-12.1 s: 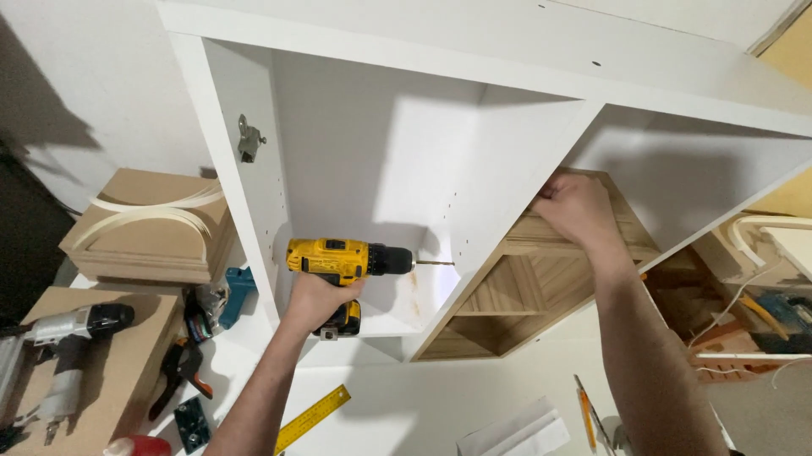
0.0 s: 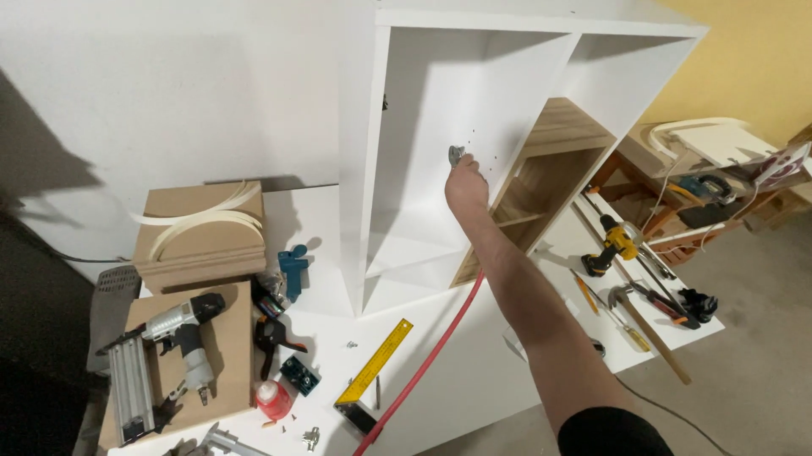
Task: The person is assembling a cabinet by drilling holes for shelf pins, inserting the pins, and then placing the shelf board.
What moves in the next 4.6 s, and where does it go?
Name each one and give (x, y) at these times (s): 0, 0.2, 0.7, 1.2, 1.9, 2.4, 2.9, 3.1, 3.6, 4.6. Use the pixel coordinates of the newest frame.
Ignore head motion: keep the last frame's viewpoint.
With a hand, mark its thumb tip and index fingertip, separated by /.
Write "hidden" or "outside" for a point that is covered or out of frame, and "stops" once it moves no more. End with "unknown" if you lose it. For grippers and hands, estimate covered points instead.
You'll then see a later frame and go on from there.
air blow gun with red hose: (459, 165) (478, 157) (425, 216) outside outside (197, 453) (221, 427) stops
right hand: (458, 171)/(469, 165) (474, 163)/(484, 159) (404, 183)/(402, 215) (238, 406)/(200, 440) outside (358, 342)/(337, 343) (363, 329)/(361, 328) (396, 325)/(393, 325) (469, 336)/(467, 339) (412, 234)/(410, 237)

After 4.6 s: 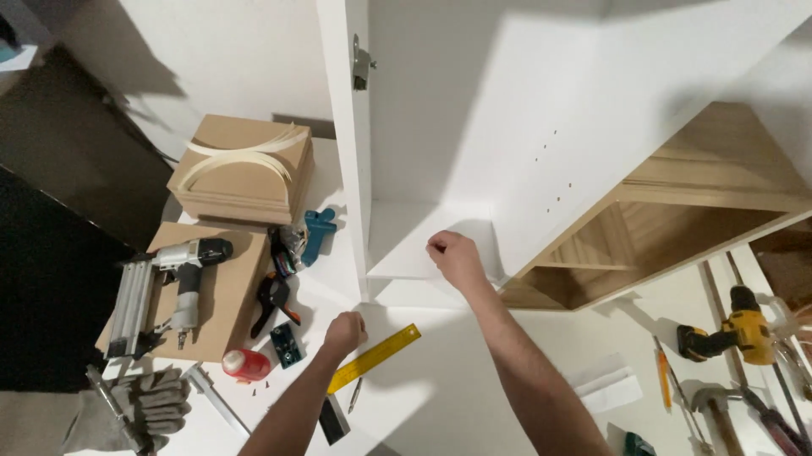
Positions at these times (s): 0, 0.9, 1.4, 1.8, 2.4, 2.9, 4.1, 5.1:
small metal shelf pin: hidden (438, 311) (451, 315) (477, 309) (475, 300) (383, 197) (361, 189) (362, 191)
small metal shelf pin: (431, 246) (434, 221) stops
left hand: (363, 333)/(362, 333) (426, 318)/(438, 313) (443, 320)/(446, 315) (473, 318)/(474, 308) (466, 304)/(466, 303) (307, 175)/(332, 211) (320, 180)/(342, 180) (322, 184)/(345, 185)
right hand: (430, 247)/(428, 249) (452, 313)/(449, 312) (464, 320)/(465, 317) (490, 312)/(488, 306) (484, 306)/(494, 301) (393, 200)/(390, 194) (372, 188)/(367, 183) (371, 189)/(369, 186)

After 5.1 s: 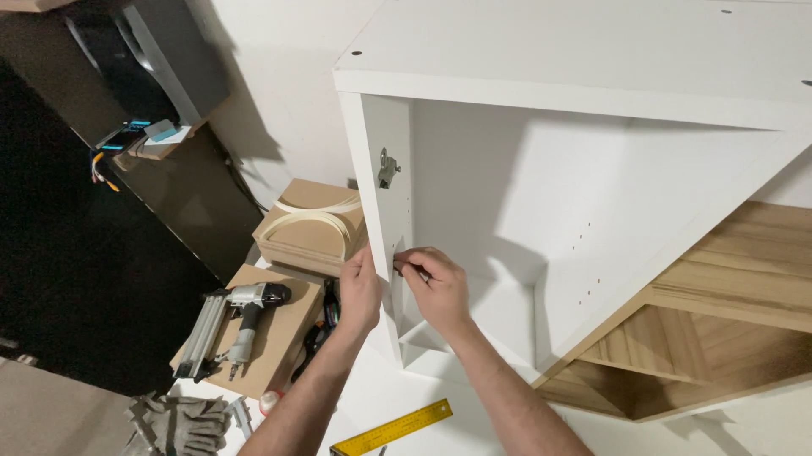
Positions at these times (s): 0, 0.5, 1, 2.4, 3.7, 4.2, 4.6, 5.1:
small metal shelf pin: hidden hidden hidden (414, 357) (409, 216) stops
small metal shelf pin: hidden hidden hidden hidden hidden hidden (484, 405) (547, 283)
left hand: (367, 250)/(388, 253) (370, 250)/(389, 252) (372, 258)/(392, 258) (414, 358)/(420, 364) (371, 236)/(394, 234) (412, 365)/(430, 364) (478, 400)/(493, 391) (546, 281)/(545, 277)
right hand: (403, 262)/(401, 259) (406, 261)/(402, 260) (406, 265)/(404, 260) (418, 379)/(419, 378) (413, 213)/(407, 213) (426, 399)/(420, 386) (487, 415)/(486, 413) (663, 343)/(652, 348)

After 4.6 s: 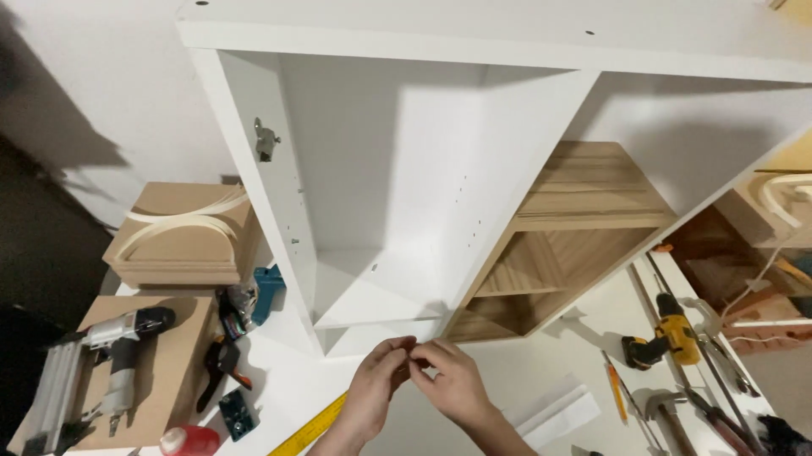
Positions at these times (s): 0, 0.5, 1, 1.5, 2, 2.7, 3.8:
small metal shelf pin: (409, 356) (442, 234) (457, 186) (457, 182) (460, 190) stops
small metal shelf pin: hidden hidden hidden hidden hidden (428, 244) (476, 236)
left hand: (402, 351)/(414, 340) (440, 230)/(439, 228) (452, 184)/(454, 181) (455, 180)/(455, 178) (425, 199)/(426, 194) (423, 248)/(423, 243) (472, 239)/(471, 236)
right hand: (412, 362)/(411, 361) (534, 260)/(528, 266) (516, 219)/(519, 228) (526, 258)/(529, 262) (505, 247)/(507, 248) (502, 233)/(503, 232) (504, 231)/(504, 231)

